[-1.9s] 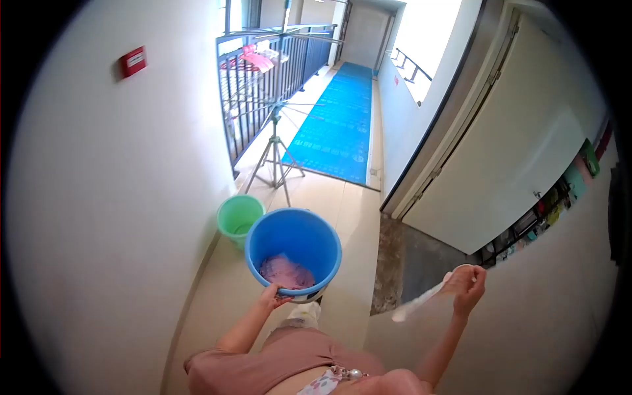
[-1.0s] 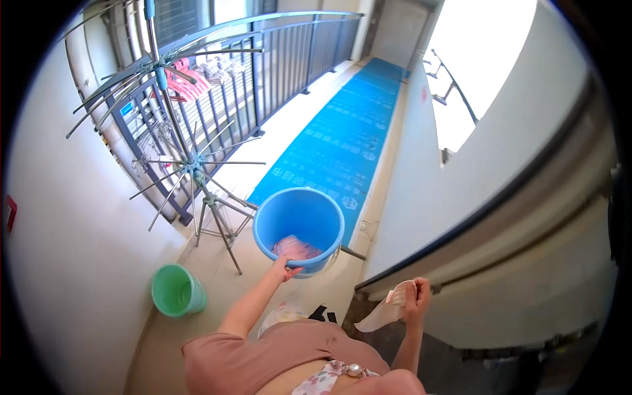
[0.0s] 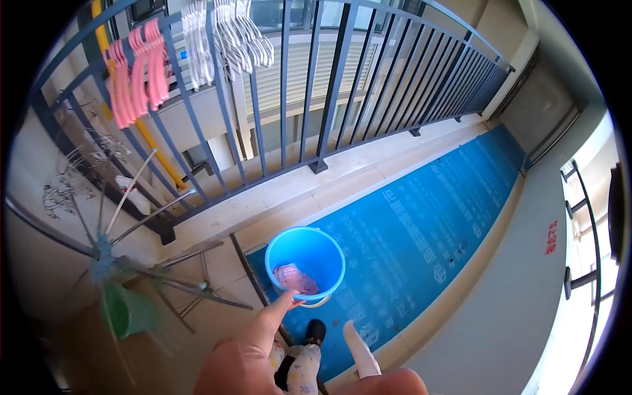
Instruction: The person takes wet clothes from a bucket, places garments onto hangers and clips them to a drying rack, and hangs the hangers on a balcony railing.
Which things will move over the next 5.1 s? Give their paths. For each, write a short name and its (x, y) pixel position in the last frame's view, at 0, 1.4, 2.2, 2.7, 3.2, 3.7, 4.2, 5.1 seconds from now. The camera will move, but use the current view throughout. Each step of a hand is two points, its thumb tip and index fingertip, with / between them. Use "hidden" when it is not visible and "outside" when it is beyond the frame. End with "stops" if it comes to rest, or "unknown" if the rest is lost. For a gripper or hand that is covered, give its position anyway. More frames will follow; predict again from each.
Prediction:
white sock: (361, 352) (322, 181) (219, 143) (198, 149) (177, 160) (160, 195) (127, 211) (126, 211)
left hand: (299, 290)/(298, 292) (279, 190)/(285, 198) (195, 98)/(201, 98) (158, 117)/(165, 117) (150, 129)/(155, 135) (117, 172)/(124, 171) (96, 190)/(101, 189) (93, 181)/(96, 180)
right hand: (386, 389)/(385, 389) (392, 41)/(458, 70) (212, 92)/(218, 91) (172, 103)/(170, 97) (160, 103)/(157, 116) (118, 146)/(115, 143) (84, 169)/(89, 169) (88, 160)/(89, 166)

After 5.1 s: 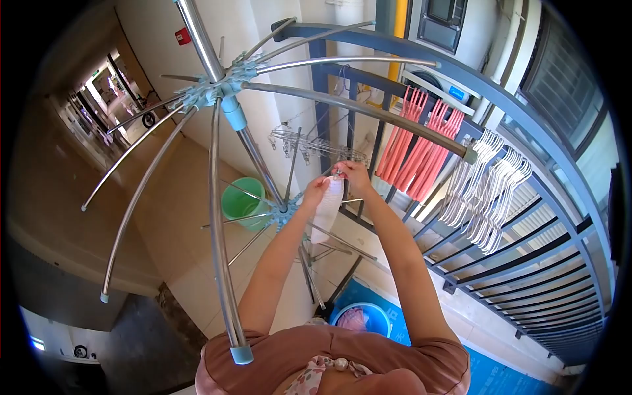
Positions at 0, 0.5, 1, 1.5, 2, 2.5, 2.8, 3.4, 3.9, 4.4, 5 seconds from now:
pink shirt with white collar: (352, 319) (352, 319) (352, 319) (352, 326) (351, 328) (398, 353) (429, 344) (498, 356) (470, 353) (485, 342) (488, 375)
left hand: (328, 180)/(331, 180) (324, 186)/(320, 180) (371, 336)/(374, 333) (330, 325)/(332, 322) (342, 327)/(340, 327) (395, 351)/(403, 352) (420, 346)/(422, 339) (508, 370)/(528, 347) (534, 348)/(536, 349) (525, 349)/(541, 337) (492, 352)/(499, 343)
right hand: (338, 163)/(334, 166) (371, 229)/(369, 220) (370, 363)/(372, 358) (353, 327)/(359, 325) (344, 336)/(343, 336) (430, 349)/(440, 340) (475, 358)/(482, 343) (522, 357)/(527, 348) outside/(532, 369) (519, 351)/(539, 340) (550, 386)/(555, 378)

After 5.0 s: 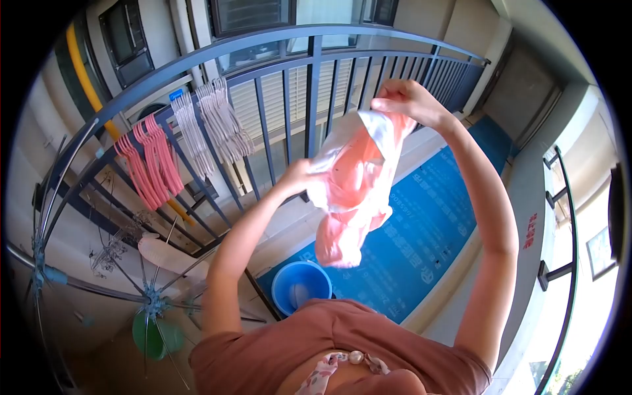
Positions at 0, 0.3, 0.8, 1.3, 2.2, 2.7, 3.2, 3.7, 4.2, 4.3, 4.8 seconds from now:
pink shirt with white collar: (355, 183) (375, 137) (346, 208) (305, 207) (249, 243) (236, 267) (248, 244) (248, 223) (277, 196) (285, 192) (309, 204)
white clothes hanger: hidden hidden hidden hidden hidden (239, 114) (235, 104) (336, 168) (331, 213) (317, 208) (329, 174)
left hand: (325, 174)/(324, 165) (311, 56)/(324, 40) (295, 154)/(295, 149) (273, 189)/(273, 188) (257, 227)/(257, 208) (235, 231)/(235, 225) (236, 227)/(233, 226) (242, 183)/(243, 185) (270, 167)/(267, 156) (277, 165)/(278, 157) (300, 132)/(305, 132)
right hand: (374, 107)/(380, 102) (479, 83)/(475, 73) (388, 156)/(386, 154) (356, 183)/(353, 181) (253, 119)/(256, 121) (235, 111)/(242, 112) (233, 88)/(238, 97) (367, 169)/(351, 165) (350, 226)/(334, 225) (333, 216)/(320, 213) (353, 178)/(332, 175)

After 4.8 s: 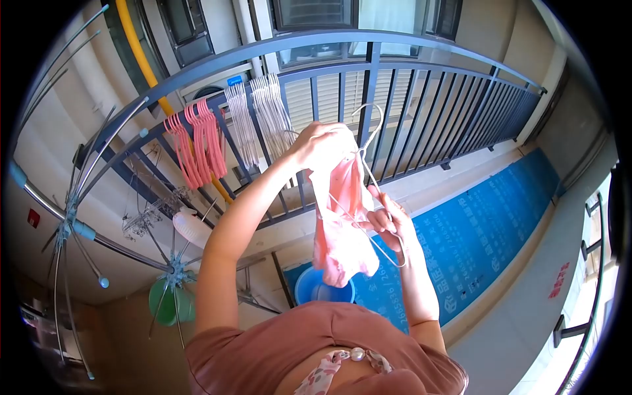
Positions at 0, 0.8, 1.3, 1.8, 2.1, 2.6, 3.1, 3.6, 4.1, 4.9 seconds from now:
pink shirt with white collar: (343, 212) (330, 180) (354, 177) (369, 184) (380, 183) (398, 184) (388, 171) (386, 168) (377, 192) (383, 191)
white clothes hanger: (365, 188) (322, 142) (357, 126) (364, 141) (394, 124) (423, 123) (432, 123) (413, 116) (392, 147) (391, 137)
left hand: (342, 141)/(348, 142) (307, 115)/(304, 112) (312, 93)/(321, 103) (317, 108)/(329, 114) (318, 145)/(320, 119) (312, 138)/(291, 129) (271, 115)/(274, 118) (328, 119)/(320, 112) (305, 132)/(293, 129) (343, 176)/(339, 168)
right hand: (389, 196)/(369, 189) (380, 212)/(389, 193) (372, 155)/(394, 142) (379, 159)/(383, 128) (434, 158)/(434, 150) (455, 157)/(455, 151) (462, 160)/(464, 152) (441, 147)/(443, 141) (450, 211)/(453, 209) (416, 160)/(419, 159)

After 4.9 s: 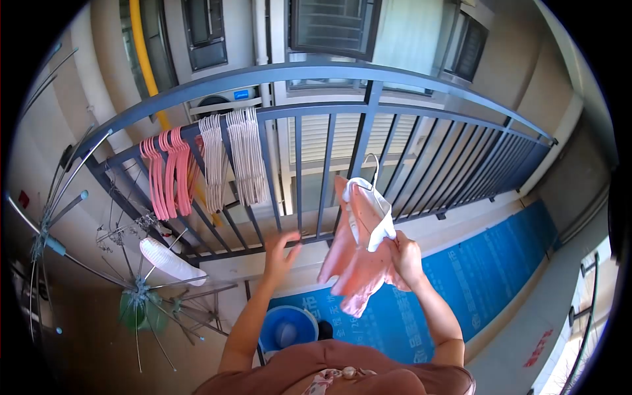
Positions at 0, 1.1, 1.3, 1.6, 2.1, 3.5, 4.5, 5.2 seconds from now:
pink shirt with white collar: (362, 245) (352, 176) stops
white clothes hanger: (372, 198) (352, 138) (353, 129) stops
white mesh laundry bag: (285, 335) (285, 335) (285, 335) (285, 335) (287, 334) (284, 281) (266, 288) (274, 305)
left hand: (300, 247)/(297, 237) (256, 343)/(249, 336) (271, 363)/(264, 360) (263, 363)/(246, 359) (262, 367)/(246, 365) (269, 291)/(262, 276) (256, 278)/(251, 278) (250, 287)/(261, 280)
right hand: (389, 241)/(393, 239) (353, 163)/(366, 145) (321, 256)/(318, 248) (299, 334)/(294, 320) (291, 335)/(287, 332) (287, 272)/(276, 271) (287, 295)/(286, 291) (295, 273)/(295, 269)

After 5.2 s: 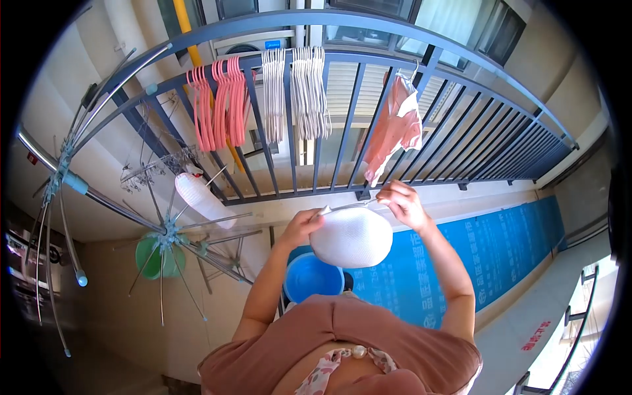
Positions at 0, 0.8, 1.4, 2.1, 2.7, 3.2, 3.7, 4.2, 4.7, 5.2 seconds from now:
white mesh laundry bag: (351, 236) (364, 226) (351, 210) (338, 216) (334, 207) (321, 232) (245, 210) (182, 315) (143, 301) (121, 229)
black garment: hidden hidden hidden (340, 228) (347, 216) (399, 203) (303, 228) (206, 299) (134, 234) (105, 196)
left hand: (324, 217)/(331, 212) (357, 207)/(358, 206) (323, 174)/(334, 181) (301, 203)/(318, 197) (321, 204)/(338, 208) (311, 222)/(315, 225) (230, 239)/(237, 238) (140, 339)/(101, 316) (52, 252)/(64, 257) (67, 192)/(65, 188)
right hand: (379, 203)/(380, 199) (380, 203)/(381, 197) (378, 210)/(383, 195) (361, 190)/(349, 187) (347, 225)/(355, 216) (417, 192)/(414, 183) (286, 222)/(281, 194) (178, 292)/(170, 287) (65, 207)/(72, 211) (67, 168)/(69, 171)

